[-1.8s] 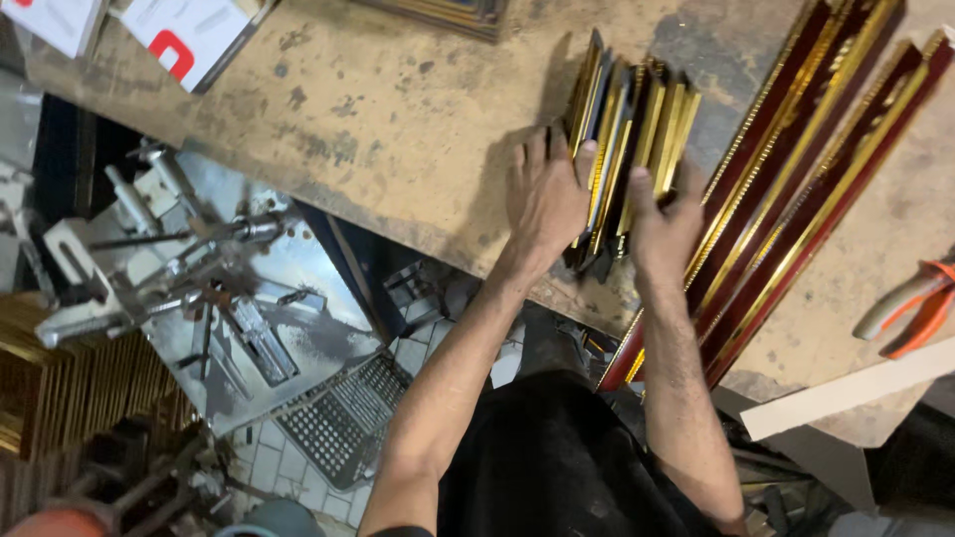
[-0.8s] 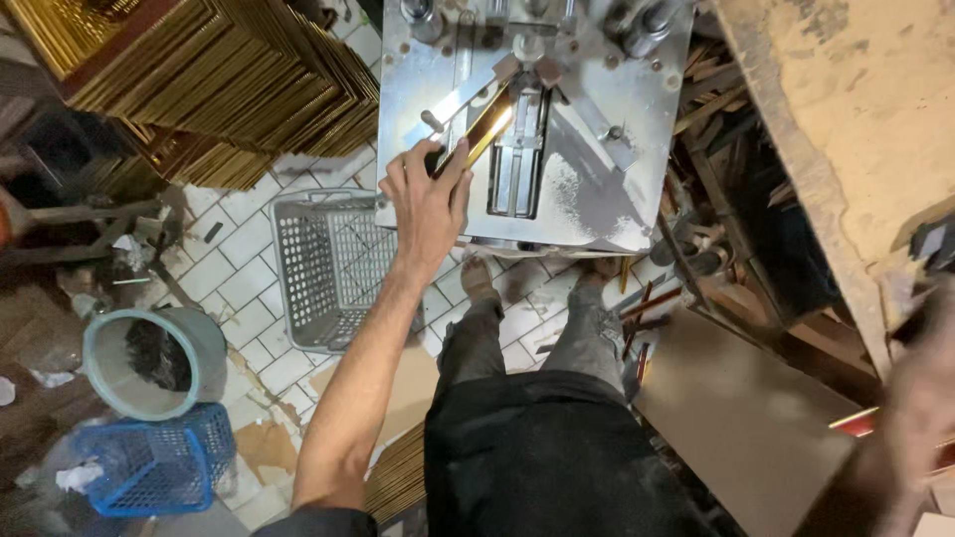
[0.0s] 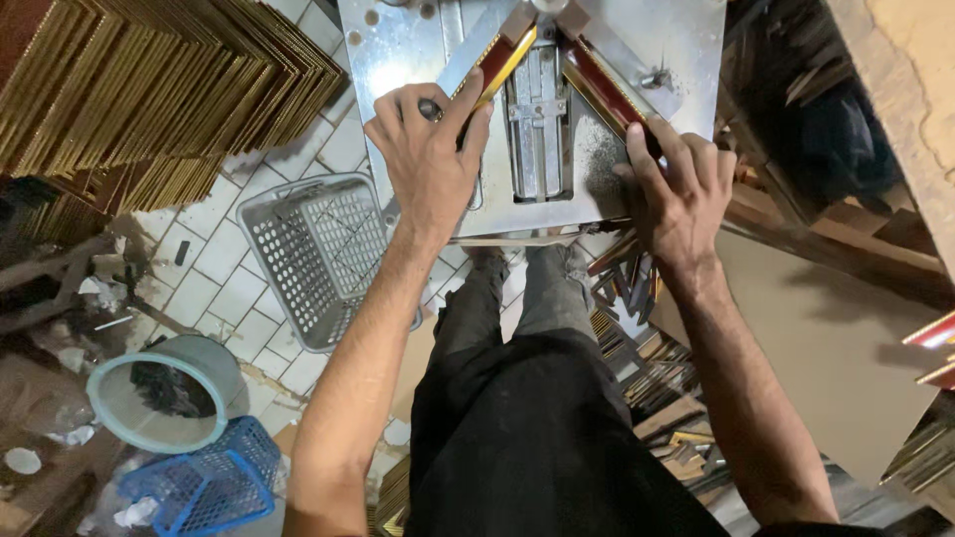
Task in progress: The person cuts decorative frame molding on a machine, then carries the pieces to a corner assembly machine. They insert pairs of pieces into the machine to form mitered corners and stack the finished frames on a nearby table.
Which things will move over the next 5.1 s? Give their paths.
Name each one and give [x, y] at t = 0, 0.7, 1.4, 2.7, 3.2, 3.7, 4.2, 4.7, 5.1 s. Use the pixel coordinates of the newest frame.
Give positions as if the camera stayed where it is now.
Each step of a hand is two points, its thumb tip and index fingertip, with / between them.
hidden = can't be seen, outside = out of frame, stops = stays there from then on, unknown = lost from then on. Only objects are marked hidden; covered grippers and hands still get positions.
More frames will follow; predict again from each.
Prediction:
short red and gold molding piece: [495, 67] [497, 60] [520, 80] [463, 92] [460, 123] [460, 123] [425, 233] [496, 160] [539, 236]
short red and gold molding piece: [609, 92] [585, 55] [618, 63] [565, 51] [564, 107] [564, 107] [476, 110] [480, 3] [460, 175]
short red and gold molding piece: hidden hidden hidden [440, 103] [482, 3] outside [580, 55] outside [574, 51]
short red and gold molding piece: hidden hidden hidden hidden [589, 41] outside [611, 209] [580, 160] [625, 127]
left hand: [487, 112]/[477, 73] [487, 110]/[476, 77] [760, 120]/[780, 92] [399, 144]/[396, 120] [477, 64]/[465, 28] [469, 54]/[454, 24] [459, 118]/[445, 88] [475, 48]/[461, 26] [474, 36]/outside
right hand: [632, 158]/[642, 126] [597, 93]/[601, 75] outside [586, 103]/[581, 49] [611, 81]/[616, 43] [559, 20]/outside [602, 85]/[606, 41] [581, 16]/outside [493, 106]/[472, 63]

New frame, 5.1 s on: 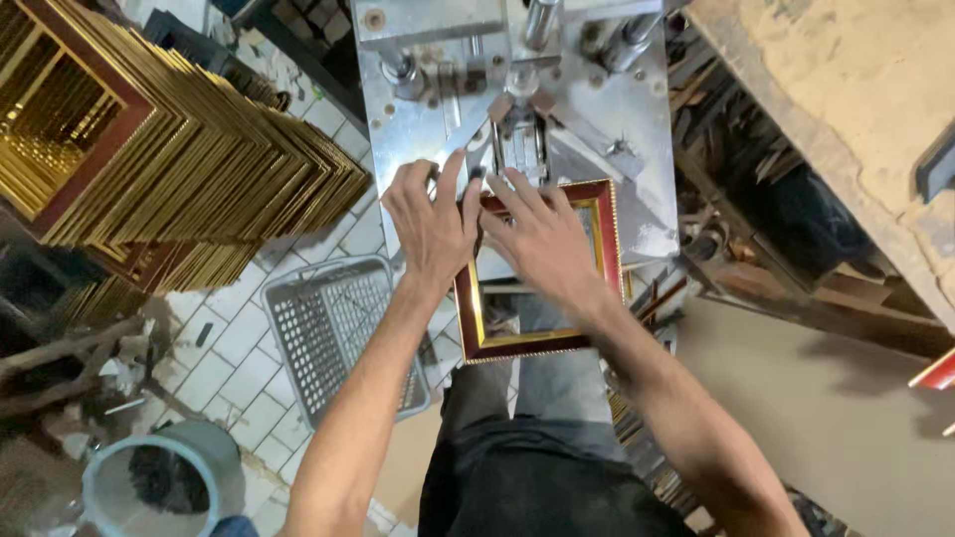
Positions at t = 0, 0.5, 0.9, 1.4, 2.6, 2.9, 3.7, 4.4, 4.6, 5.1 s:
short red and gold molding piece: [537, 345] [582, 161] [580, 149] [579, 179] hidden hidden hidden hidden hidden hidden
short red and gold molding piece: [469, 291] [587, 279] [579, 280] [565, 303] hidden hidden hidden hidden hidden hidden
short red and gold molding piece: [560, 194] [506, 287] [500, 287] [500, 318] hidden hidden hidden hidden hidden hidden
short red and gold molding piece: [607, 251] [487, 174] [490, 164] [486, 181] hidden hidden hidden hidden hidden hidden
short red and gold molding piece: hidden hidden hidden hidden [864, 153] [882, 133] [495, 168] [526, 117] [521, 122] [525, 127]
short red and gold molding piece: hidden hidden hidden hidden outside outside [787, 156] [597, 109] [598, 107] [611, 103]
left hand: [479, 184]/[458, 149] [486, 249]/[458, 220] [454, 171]/[458, 160] [484, 235]/[450, 196] unknown
right hand: [496, 235]/[478, 204] [617, 208]/[633, 196] [589, 196]/[604, 178] [573, 246]/[587, 234] unknown

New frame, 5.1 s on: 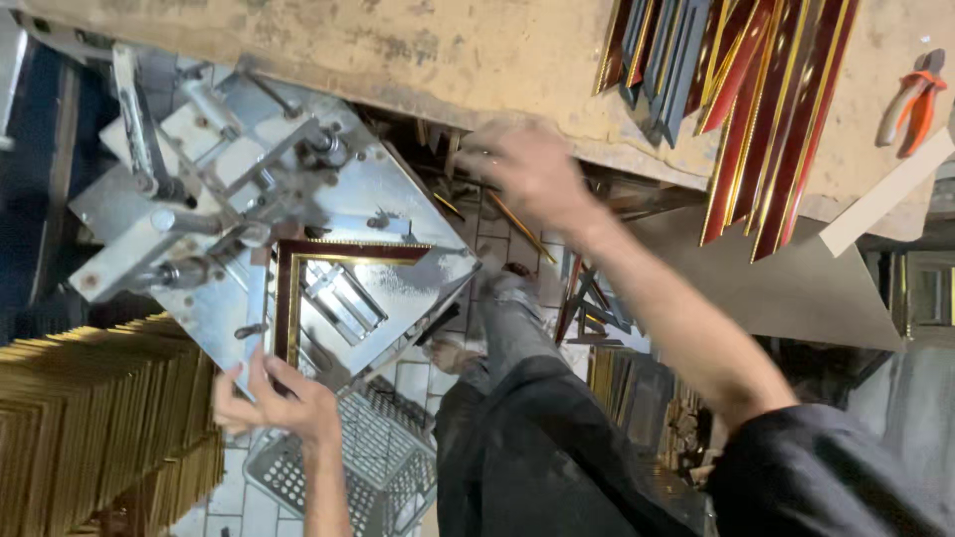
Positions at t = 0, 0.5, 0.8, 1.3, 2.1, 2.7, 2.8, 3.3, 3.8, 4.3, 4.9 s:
short red and gold molding piece: [285, 306] [253, 318] [253, 318] [253, 318] [253, 318] [294, 340] [301, 343] [335, 361] [329, 364] [371, 277] [297, 232]
short red and gold molding piece: [355, 251] [355, 251] [355, 251] [355, 251] [355, 251] [389, 297] [368, 291] [263, 265] [253, 261] [409, 366] [381, 321]
short red and gold molding piece: [613, 45] outside [601, 6] [195, 345] [229, 276] [268, 285] [278, 304] [280, 239] [257, 239] [310, 419] [291, 372]
short red and gold molding piece: hidden hidden [653, 99] [333, 254] [343, 226] [335, 238] [345, 250] [397, 311] [387, 320] [320, 318] [259, 257]
left hand: [283, 338]/[265, 330] [593, 68]/[567, 49] [551, 85]/[543, 58] [264, 381]/[239, 367] [295, 295]/[268, 281] [357, 309]/[338, 279] [370, 326]/[363, 300] [280, 288]/[256, 276] [279, 292]/[246, 287] [306, 375]/[294, 361] [273, 276]/[257, 271]
right hand: [489, 162]/[456, 156] [692, 68]/[676, 62] [680, 88]/[655, 72] [416, 247]/[372, 231] [379, 243]/[358, 229] [362, 253]/[354, 239] [375, 263]/[355, 248] [369, 233]/[349, 217] [351, 238]/[331, 221] [378, 289]/[374, 251] [360, 245]/[348, 226]

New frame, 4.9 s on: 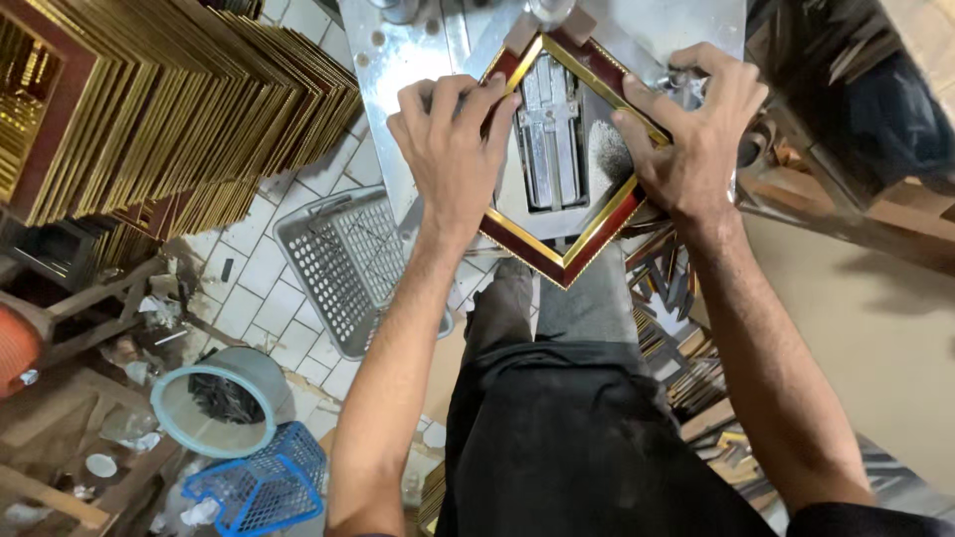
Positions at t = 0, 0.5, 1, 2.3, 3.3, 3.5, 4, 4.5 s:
short red and gold molding piece: [600, 72] [575, 54] [577, 170] hidden hidden hidden hidden hidden
short red and gold molding piece: [521, 248] [508, 243] [502, 299] hidden hidden hidden hidden hidden
short red and gold molding piece: [510, 67] [492, 67] [496, 168] hidden hidden hidden hidden hidden
short red and gold molding piece: hidden hidden hidden outside [441, 117] [442, 57] [480, 44] [477, 41]
short red and gold molding piece: hidden hidden hidden hidden [748, 62] [591, 84] [571, 29] [570, 30]
left hand: [514, 103]/[501, 85] [498, 92]/[472, 104] [473, 212]/[450, 212] outside [437, 160]/[427, 124] [441, 118]/[423, 94] [479, 96]/[460, 61] [472, 95]/[453, 72]
right hand: [624, 125]/[633, 93] [597, 113]/[602, 84] [590, 282]/[572, 236] outside [781, 130]/[786, 97] [624, 144]/[629, 108] [591, 81]/[593, 46] [577, 69]/[589, 58]

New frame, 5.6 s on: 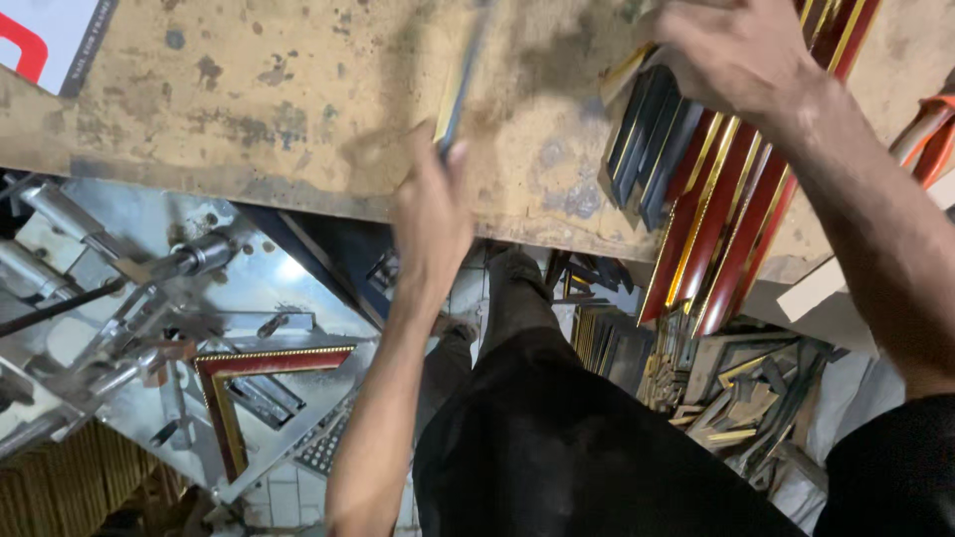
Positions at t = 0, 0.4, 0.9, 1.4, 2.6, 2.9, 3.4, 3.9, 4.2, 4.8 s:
short red and gold molding piece: [222, 421] [205, 413] [214, 467] [214, 467] [256, 458] [244, 464] [245, 399] [169, 355] [171, 336] hidden
short red and gold molding piece: [276, 359] [258, 370] [252, 408] [252, 408] [166, 372] [145, 377] [317, 476] [274, 424] [274, 418] hidden
short red and gold molding piece: [463, 82] [187, 414] [207, 378] [208, 340] [257, 287] [243, 293] [319, 465] [295, 415] [295, 418] hidden
short red and gold molding piece: [634, 67] [265, 337] [292, 308] [268, 289] [345, 387] [331, 389] [240, 402] [178, 331] [186, 326] hidden
left hand: [444, 165]/[426, 149] [240, 434]/[197, 459] [226, 412]/[198, 407] [226, 370]/[201, 362] [225, 364]/[206, 357] [224, 373]/[195, 369] [254, 463]/[250, 443] [202, 360]/[176, 359] [212, 343]/[190, 349] [236, 529]/[214, 444]
right hand: [667, 37]/[656, 22] [330, 331]/[297, 328] [330, 325]/[315, 321] [309, 303]/[290, 296] [291, 299]/[276, 290] [275, 306]/[249, 291] [321, 360]/[313, 341] [282, 304]/[262, 290] [265, 305]/[243, 290] [347, 429]/[320, 389]

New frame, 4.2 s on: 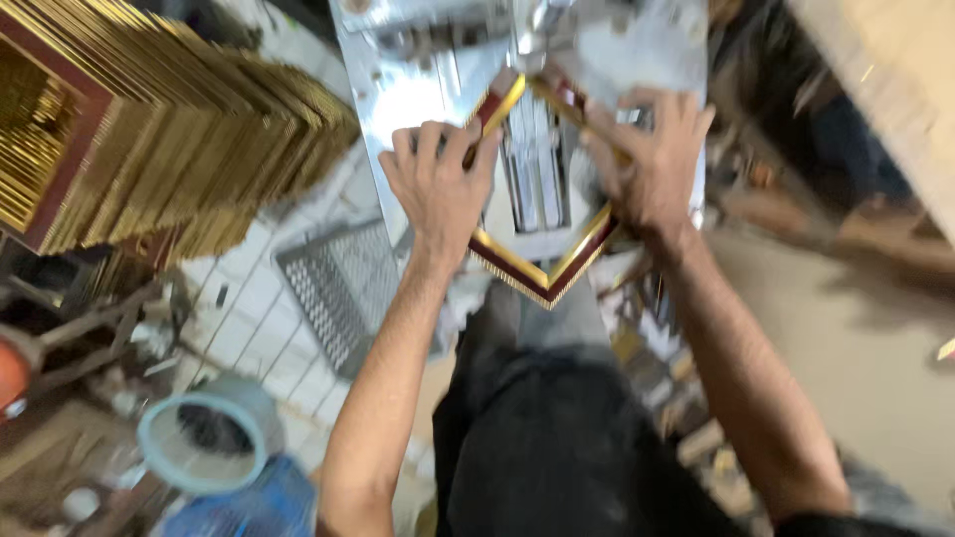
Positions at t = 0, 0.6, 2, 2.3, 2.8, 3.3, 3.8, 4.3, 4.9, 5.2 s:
short red and gold molding piece: hidden outside outside outside outside [560, 134] [485, 94] [495, 94] [501, 98] [508, 95]
short red and gold molding piece: hidden hidden hidden outside outside [738, 110] [605, 173] [585, 130] [576, 89] [580, 84]
left hand: [492, 142]/[471, 133] [583, 338]/[552, 238] outside outside [933, 71]/[927, 36] [508, 193]/[507, 156] [479, 142]/[463, 112] [487, 142]/[476, 112] [493, 144]/[478, 114] [490, 146]/[480, 122]
right hand: [585, 141]/[591, 110] [710, 309]/[714, 253] outside outside outside [721, 167]/[729, 149] [606, 198]/[612, 151] [618, 183]/[620, 157] [596, 126]/[598, 99] [591, 123]/[602, 98]

